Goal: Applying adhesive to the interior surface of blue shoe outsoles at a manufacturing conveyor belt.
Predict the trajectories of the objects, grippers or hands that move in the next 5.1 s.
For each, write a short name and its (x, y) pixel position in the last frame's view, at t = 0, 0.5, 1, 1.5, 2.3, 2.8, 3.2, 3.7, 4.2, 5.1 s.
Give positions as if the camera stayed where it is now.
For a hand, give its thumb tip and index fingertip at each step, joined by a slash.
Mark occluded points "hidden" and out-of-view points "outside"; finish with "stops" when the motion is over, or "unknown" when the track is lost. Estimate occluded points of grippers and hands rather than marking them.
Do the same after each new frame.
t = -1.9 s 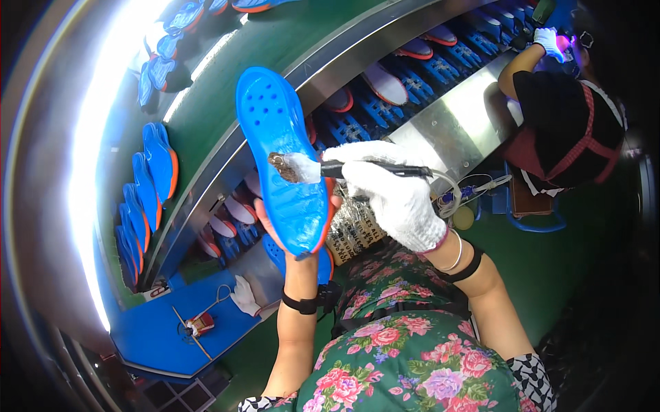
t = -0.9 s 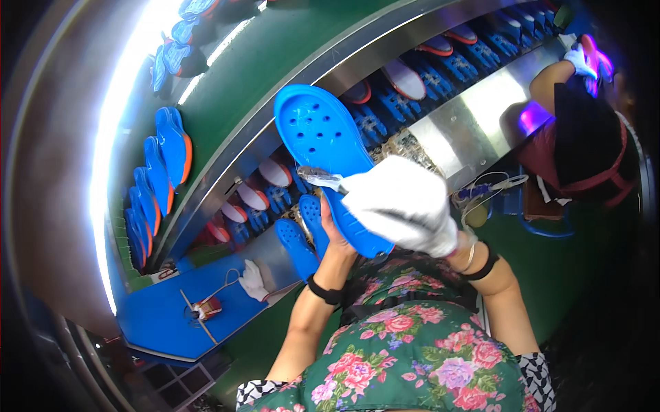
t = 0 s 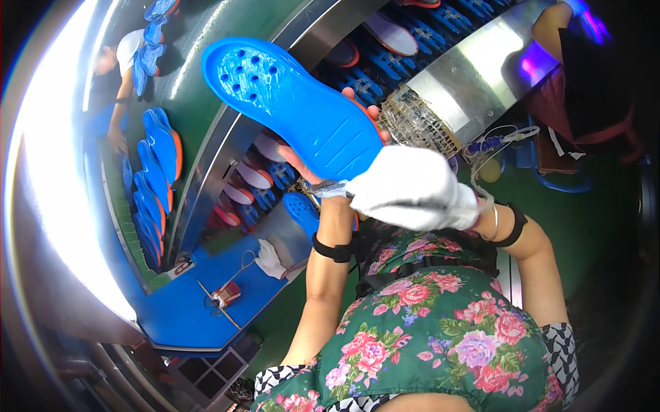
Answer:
black-handled glue brush: (366, 193) (373, 199) (379, 201) (374, 149) (392, 140) (440, 122) (457, 122) (426, 117) (408, 104) (388, 174)
blue outsole with orange trim: (297, 113) (318, 103) (339, 108) (340, 105) hidden hidden hidden hidden hidden hidden
blue outsole with orange trim: hidden hidden hidden hidden hidden outside outside (340, 108) (388, 151) (361, 135)
left hand: (270, 153)/(337, 89) (274, 135)/(347, 89) (279, 137)/(362, 97) (290, 128)/(347, 98) (176, 158)/(198, 112) outside (266, 4)/(259, 8) (340, 135)/(333, 104) (321, 155)/(374, 117) (308, 165)/(344, 130)
right hand: (372, 205)/(360, 195) (375, 216)/(361, 210) (384, 213)/(372, 205) (380, 160)/(370, 144) (389, 143)/(378, 131) (444, 124)/(434, 112) (459, 122)/(448, 112) (438, 118)/(415, 102) (414, 136)/(401, 113) (394, 191)/(377, 180)

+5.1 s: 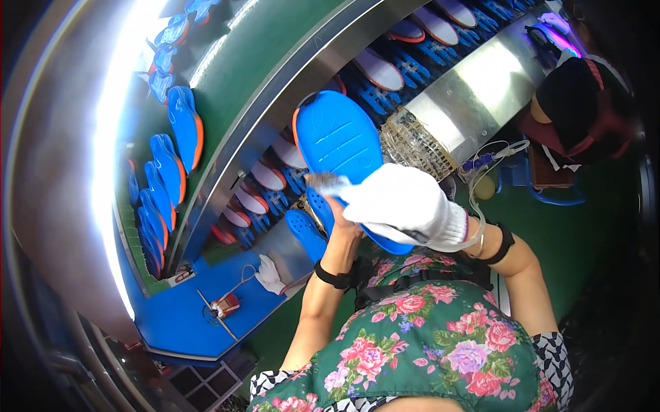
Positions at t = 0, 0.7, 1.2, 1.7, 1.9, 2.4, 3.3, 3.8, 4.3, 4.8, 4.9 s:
black-handled glue brush: (363, 200) (382, 214) (383, 219) (397, 219) (391, 238) (397, 204) (372, 133) (374, 176) (380, 153) (367, 196) (374, 167)
blue outsole with orange trim: (351, 165) (327, 162) (313, 148) (320, 147) (342, 147) (340, 128) (333, 139) (359, 159) (357, 157) (325, 143) (319, 143)
left hand: (304, 190)/(337, 160) (279, 180)/(354, 140) (267, 176)/(336, 133) (265, 154)/(336, 119) (279, 136)/(360, 121) (278, 103)/(352, 95) (306, 183)/(357, 135) (345, 192)/(381, 163) (343, 191)/(374, 160) (317, 182)/(368, 136) (304, 178)/(362, 129)
right hand: (369, 214)/(353, 204) (382, 218)/(373, 211) (384, 232)/(375, 227) (390, 230)/(388, 225) (391, 249)/(379, 244) (403, 209)/(392, 201) (372, 141)/(361, 122) (379, 185)/(360, 173) (387, 186)/(369, 168) (379, 205)/(369, 195) (379, 198)/(370, 187)

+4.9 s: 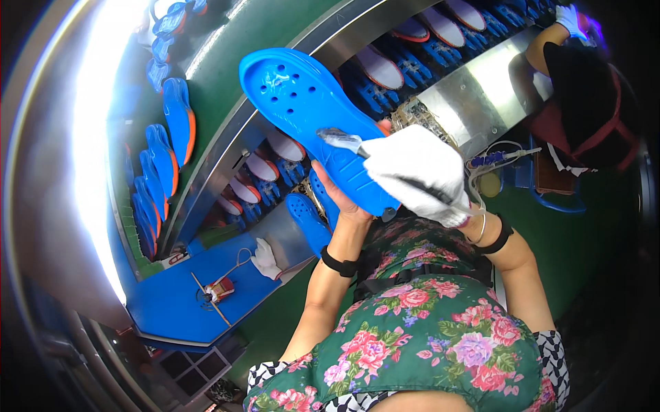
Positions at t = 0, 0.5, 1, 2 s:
black-handled glue brush: (376, 157) (380, 185) (386, 208) (383, 183)
blue outsole with orange trim: (322, 130) (306, 117) (324, 101) (357, 94)
left hand: (304, 164)/(365, 119) (283, 161)/(344, 102) (283, 137)/(363, 98) (293, 116)/(371, 92)
right hand: (379, 188)/(371, 176) (383, 200)/(372, 189) (385, 217)/(377, 209) (382, 203)/(374, 191)

